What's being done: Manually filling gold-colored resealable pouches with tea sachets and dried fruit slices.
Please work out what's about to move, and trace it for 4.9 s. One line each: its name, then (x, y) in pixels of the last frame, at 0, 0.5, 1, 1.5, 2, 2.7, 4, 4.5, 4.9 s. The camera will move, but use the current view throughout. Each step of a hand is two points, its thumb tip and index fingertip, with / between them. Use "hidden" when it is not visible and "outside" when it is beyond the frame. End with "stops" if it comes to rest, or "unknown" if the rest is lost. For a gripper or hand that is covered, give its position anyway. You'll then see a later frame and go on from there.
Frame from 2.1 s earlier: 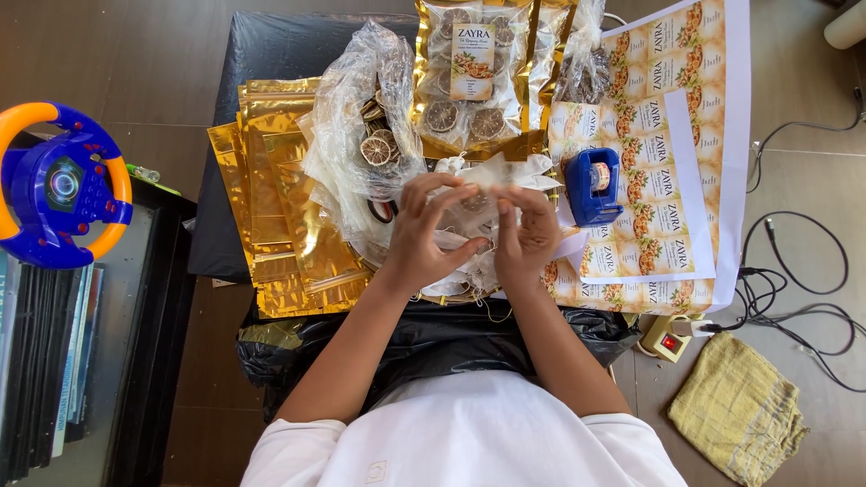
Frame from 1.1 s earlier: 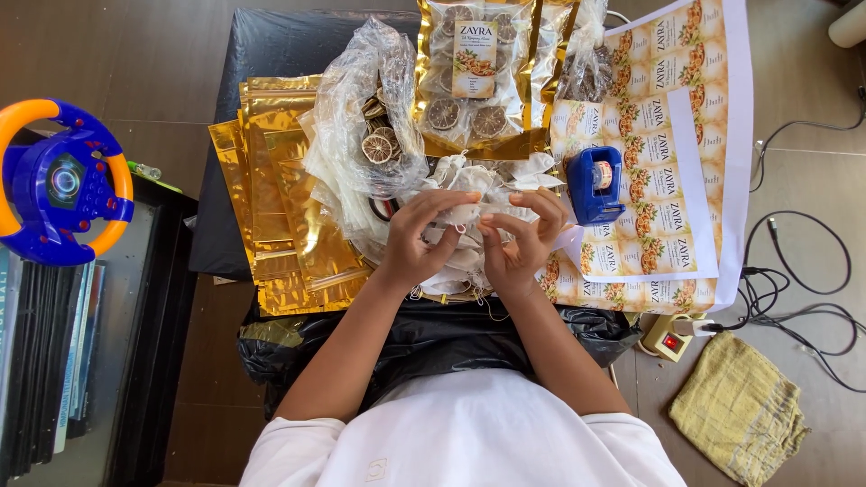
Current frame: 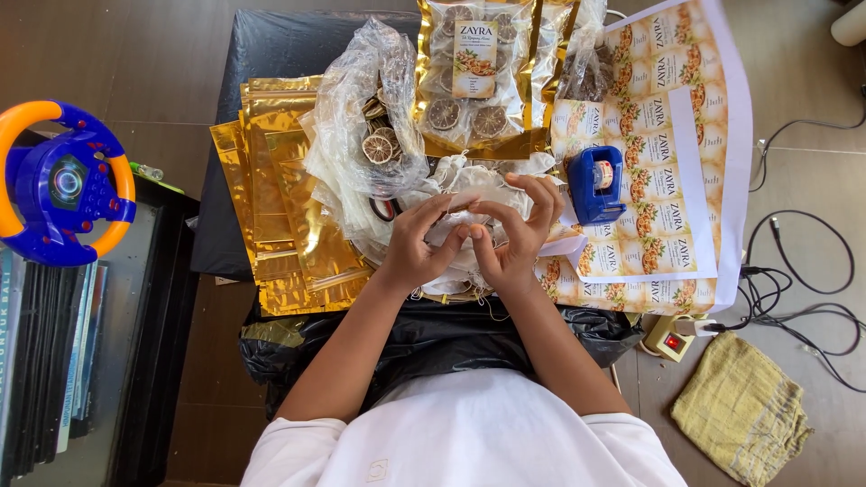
left hand: (473, 223)/(472, 200) (476, 220)/(478, 194) (466, 217)/(466, 188) (471, 221)/(472, 193) (475, 224)/(479, 195) (458, 214)/(467, 196) (447, 201)/(462, 192) (444, 202)/(456, 191) (436, 198)/(444, 195)
right hand: (472, 226)/(475, 209) (473, 210)/(481, 207) (481, 213)/(485, 200) (488, 215)/(481, 204) (476, 221)/(461, 206) (470, 212)/(471, 203) (480, 207)/(483, 194) (483, 205)/(510, 179) (480, 200)/(493, 173)

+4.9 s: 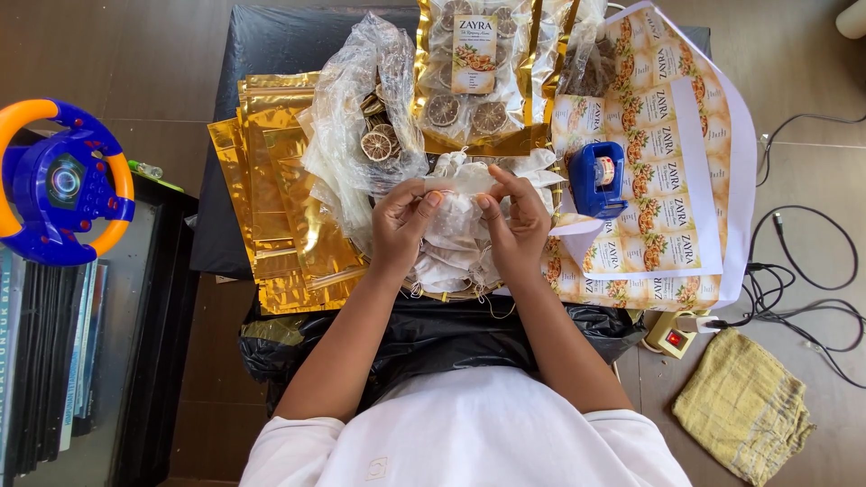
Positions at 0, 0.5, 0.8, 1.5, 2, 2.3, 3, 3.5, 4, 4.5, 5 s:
clear sachet with tea bag and dried lime slice: (457, 211) (463, 212) (460, 211) (457, 204) (449, 195) (449, 196) (448, 174) (462, 193) (459, 198) (458, 201) (454, 208)
left hand: (435, 195)/(443, 192) (441, 194)/(450, 199) (438, 193)/(447, 206) (462, 217)/(441, 171) (450, 205)/(420, 159) (450, 207)/(422, 155) (420, 191)/(433, 175) (456, 211)/(451, 193) (462, 213)/(447, 201) (463, 208)/(450, 201) (438, 192)/(437, 205)
right hand: (480, 197)/(493, 169) (486, 194)/(481, 207) (490, 195)/(481, 211) (494, 199)/(475, 211) (459, 210)/(466, 178) (462, 208)/(468, 179) (457, 224)/(444, 202) (482, 196)/(482, 188) (485, 190)/(481, 191) (484, 193)/(484, 193) (480, 196)/(478, 193)

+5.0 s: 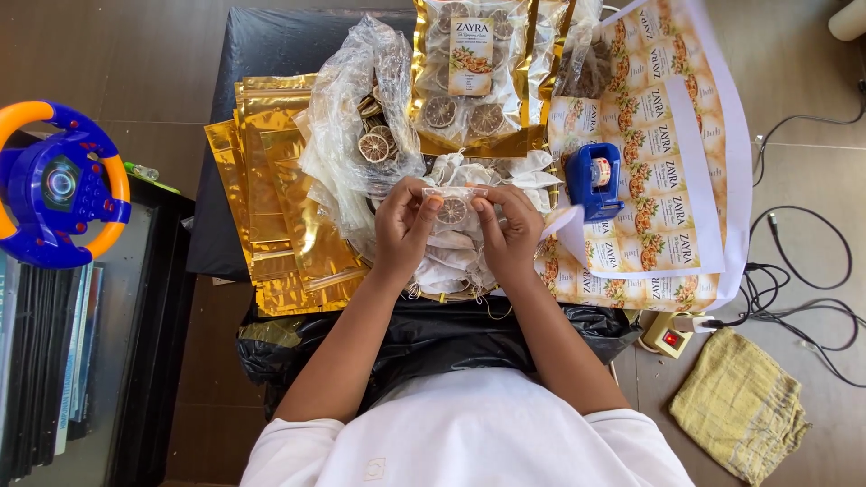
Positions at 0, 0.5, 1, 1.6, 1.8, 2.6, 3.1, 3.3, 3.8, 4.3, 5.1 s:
clear sachet with tea bag and dried lime slice: (452, 210) (446, 212) (448, 214) (456, 213) (463, 208) (470, 166) (479, 163) stops
small clear dotted plastic sachet: hidden hidden hidden hidden hidden hidden hidden hidden (415, 168) (414, 157) (445, 172)
left hand: (436, 194)/(435, 207) (427, 189)/(424, 215) (434, 192)/(425, 219) (443, 208)/(443, 201) (436, 211)/(438, 208) (342, 212)/(298, 175) (348, 218)/(343, 171) (349, 225)/(345, 178) (368, 204)/(318, 150) (407, 151)/(399, 154) (441, 184)/(413, 165)
right hand: (478, 198)/(476, 195) (464, 204)/(463, 182) (473, 202)/(457, 188) (474, 209)/(474, 215) (484, 203)/(476, 210) (451, 162)/(475, 118) (368, 227)/(373, 213) (373, 219)/(380, 215) (475, 155)/(466, 159) (451, 192)/(456, 182) (516, 187)/(531, 178)

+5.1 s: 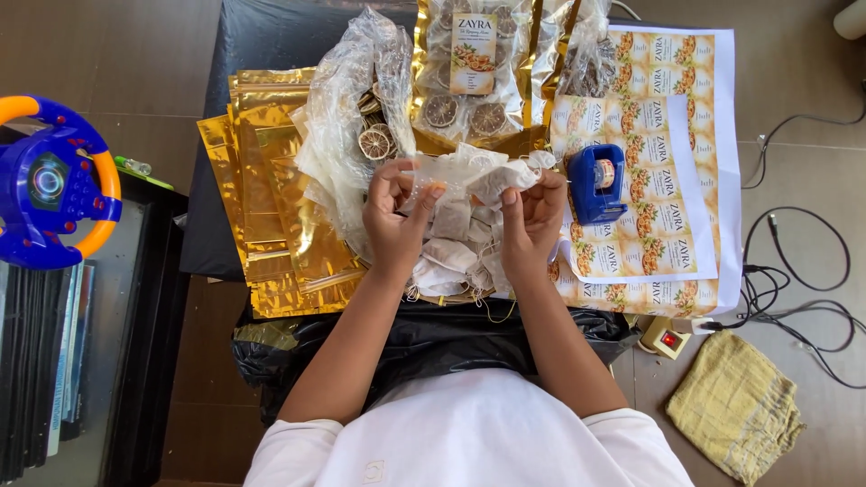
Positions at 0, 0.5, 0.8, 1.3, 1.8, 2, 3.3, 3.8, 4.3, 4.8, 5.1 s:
small clear dotted plastic sachet: (444, 176) (437, 190) (441, 188) (446, 202) (462, 215) (462, 211) (441, 217) (453, 210) (468, 201) (464, 210) (379, 200)
white tea bag: (506, 180) (516, 188) (519, 176) (510, 222) (505, 203) (491, 201) (444, 220) (450, 219) (465, 208) (460, 212) (376, 201)
left hand: (440, 188)/(411, 169) (438, 192)/(410, 176) (434, 188)/(408, 176) (446, 203)/(425, 185) (468, 220)/(457, 196) (467, 215)/(455, 186) (461, 212)/(448, 187) (451, 211)/(451, 211) (440, 226)/(431, 169) (471, 219)/(462, 204) (382, 207)/(363, 195)
right hand: (517, 192)/(531, 183) (503, 198)/(540, 180) (508, 185)/(549, 164) (502, 225)/(542, 215) (496, 211)/(534, 203) (489, 209)/(515, 194) (454, 219)/(464, 209) (459, 215)/(466, 198) (506, 200)/(495, 187) (491, 204)/(480, 200) (441, 167)/(435, 144)

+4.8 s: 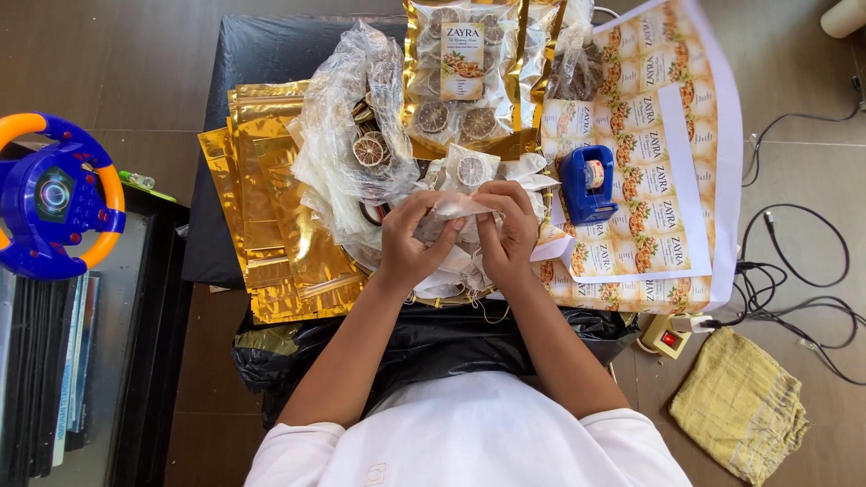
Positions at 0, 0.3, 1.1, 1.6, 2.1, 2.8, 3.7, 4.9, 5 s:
small clear dotted plastic sachet: (456, 210) (372, 201) (344, 201) (347, 198) (351, 200) (386, 191) (364, 194) (403, 229) (406, 230)
white tea bag: (452, 212) (370, 203) (342, 201) (344, 198) (348, 200) (383, 193) (361, 195) (395, 222) (398, 223)
dried lime slice: hidden hidden hidden hidden (376, 137) (421, 142) (420, 140) (369, 126) (366, 123)
left hand: (463, 218)/(454, 204) (375, 208)/(357, 197) (340, 210)/(336, 190) (342, 207)/(337, 190) (345, 209)/(339, 191) (391, 204)/(370, 184) (365, 210)/(323, 193) (381, 217)/(375, 211) (381, 217)/(377, 212)
right hand: (481, 203)/(471, 200) (431, 167)/(424, 145) (381, 159)/(373, 142) (379, 132)/(384, 132) (385, 138)/(386, 135) (440, 152)/(427, 139) (427, 144)/(437, 139) (371, 114)/(369, 111) (368, 110)/(368, 106)

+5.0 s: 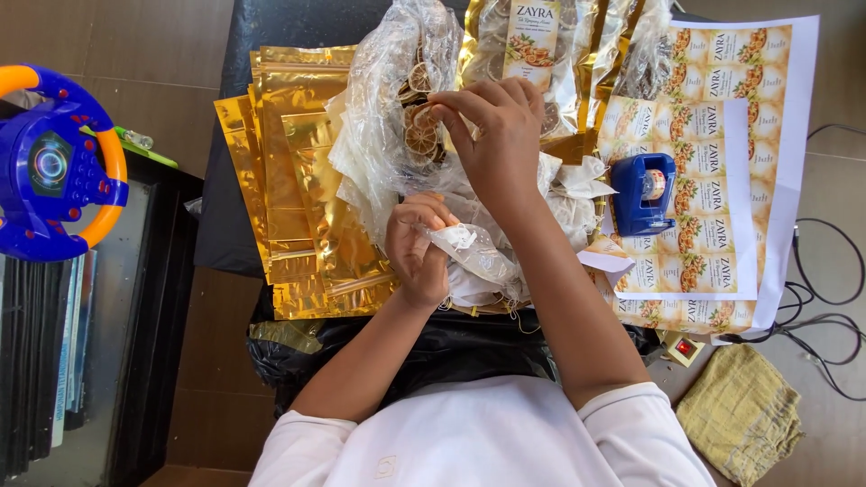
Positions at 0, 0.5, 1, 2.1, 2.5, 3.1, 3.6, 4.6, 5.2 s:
small clear dotted plastic sachet: (471, 252) (471, 251) (473, 252) (502, 201) (505, 203) (518, 203) (516, 200) (519, 205) (523, 209)
white tea bag: (463, 242) (463, 243) (466, 245) (494, 200) (493, 204) (506, 206) (503, 203) (500, 206) (504, 210)
dried lime slice: (421, 139) (421, 139) (424, 144) (549, 172) (557, 204) (551, 217) (542, 216) (520, 218) (520, 225)
left hand: (443, 233)/(440, 228) (450, 234)/(441, 235) (449, 234)/(445, 233) (488, 216)/(470, 174) (499, 207)/(479, 177) (493, 212)/(480, 178) (497, 214)/(487, 186) (484, 213)/(492, 187) (492, 213)/(503, 190)
right hand: (433, 105)/(432, 99) (441, 128)/(431, 113) (436, 161)/(425, 147) (569, 165)/(548, 171) (554, 206)/(542, 174) (544, 209)/(546, 200) (535, 213)/(550, 201) (526, 216)/(534, 207) (520, 219)/(532, 213)

